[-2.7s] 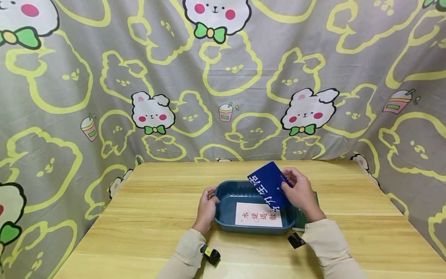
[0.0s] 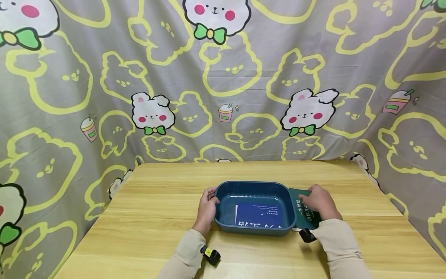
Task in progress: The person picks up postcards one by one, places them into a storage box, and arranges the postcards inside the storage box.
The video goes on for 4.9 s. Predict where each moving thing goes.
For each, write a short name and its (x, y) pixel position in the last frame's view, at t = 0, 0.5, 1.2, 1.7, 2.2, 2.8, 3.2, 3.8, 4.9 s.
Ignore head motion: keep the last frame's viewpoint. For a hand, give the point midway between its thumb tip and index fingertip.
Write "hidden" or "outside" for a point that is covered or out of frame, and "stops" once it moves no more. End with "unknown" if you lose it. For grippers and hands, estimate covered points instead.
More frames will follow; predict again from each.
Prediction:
green postcard with two lines of text: (305, 208) (307, 205) (309, 187) (308, 181) (311, 177) (308, 176) (301, 175) (293, 178) (287, 180)
right hand: (306, 195) (314, 207) (325, 186) (324, 180) (327, 177) (324, 174) (317, 175) (309, 175) (303, 177)

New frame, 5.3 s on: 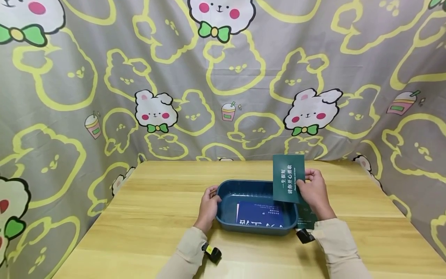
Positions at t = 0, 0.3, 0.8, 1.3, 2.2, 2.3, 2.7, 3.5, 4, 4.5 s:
green postcard with two lines of text: (289, 179) (287, 179) (280, 183) (271, 187) (261, 207) (260, 207) (260, 212) stops
green postcard with planet drawing: (305, 215) (305, 215) (305, 215) (305, 215) (305, 215) (305, 215) (305, 215) (305, 215) (305, 205) (309, 197)
right hand: (304, 177) (302, 176) (294, 179) (284, 181) (263, 199) (262, 200) (263, 207) (279, 185) (312, 206) (320, 199)

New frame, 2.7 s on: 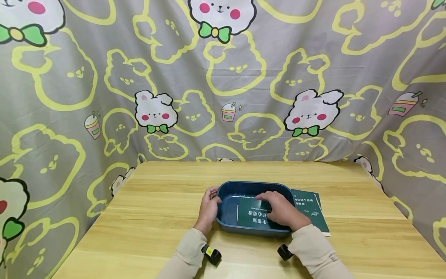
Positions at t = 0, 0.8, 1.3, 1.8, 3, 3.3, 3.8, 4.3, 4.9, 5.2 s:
green postcard with planet drawing: (309, 209) (309, 209) (306, 208) (310, 199) (312, 176) (311, 175) (307, 172) (298, 172) (285, 177) (277, 181)
right hand: (263, 208) (280, 186) (313, 207) (321, 201) (328, 176) (326, 176) (323, 172) (314, 172) (299, 175) (291, 178)

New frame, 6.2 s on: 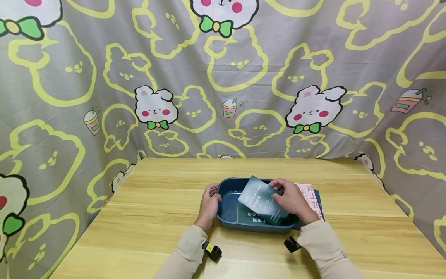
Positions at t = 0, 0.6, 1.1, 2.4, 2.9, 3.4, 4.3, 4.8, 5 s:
green postcard with planet drawing: (264, 200) (259, 210) (259, 213) stops
pink postcard with red text: (309, 198) (309, 198) (309, 198) (307, 201) hidden hidden (312, 174) (300, 175) (292, 178)
right hand: (273, 192) (263, 202) (264, 210) (312, 206) unknown

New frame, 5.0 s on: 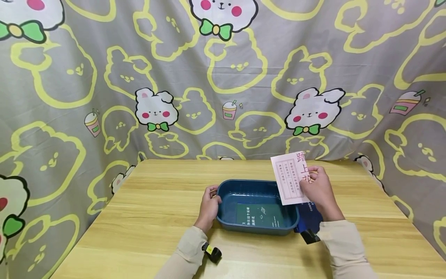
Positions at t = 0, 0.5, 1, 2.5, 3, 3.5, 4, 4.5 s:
pink postcard with red text: (291, 178) (278, 184) (267, 195) (259, 216) stops
blue postcard with small white text: (308, 215) (308, 215) (308, 215) (308, 215) (308, 208) (315, 197) (318, 182) (317, 180)
right hand: (307, 176) (290, 181) (276, 190) (305, 190) (315, 208) (327, 194) (332, 181) (329, 176)

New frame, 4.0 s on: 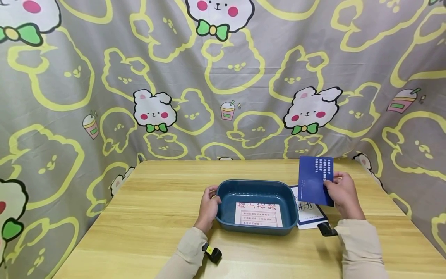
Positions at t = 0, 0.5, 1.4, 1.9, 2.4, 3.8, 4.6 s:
blue postcard with small white text: (316, 181) (314, 179) (297, 175) (281, 181) (265, 198) (262, 214) (262, 214)
white postcard with blue border: (307, 208) (307, 208) (307, 208) (307, 208) (307, 208) (307, 208) (312, 191)
right hand: (331, 180) (328, 175) (313, 171) (295, 174) (273, 188) (303, 187) (323, 192)

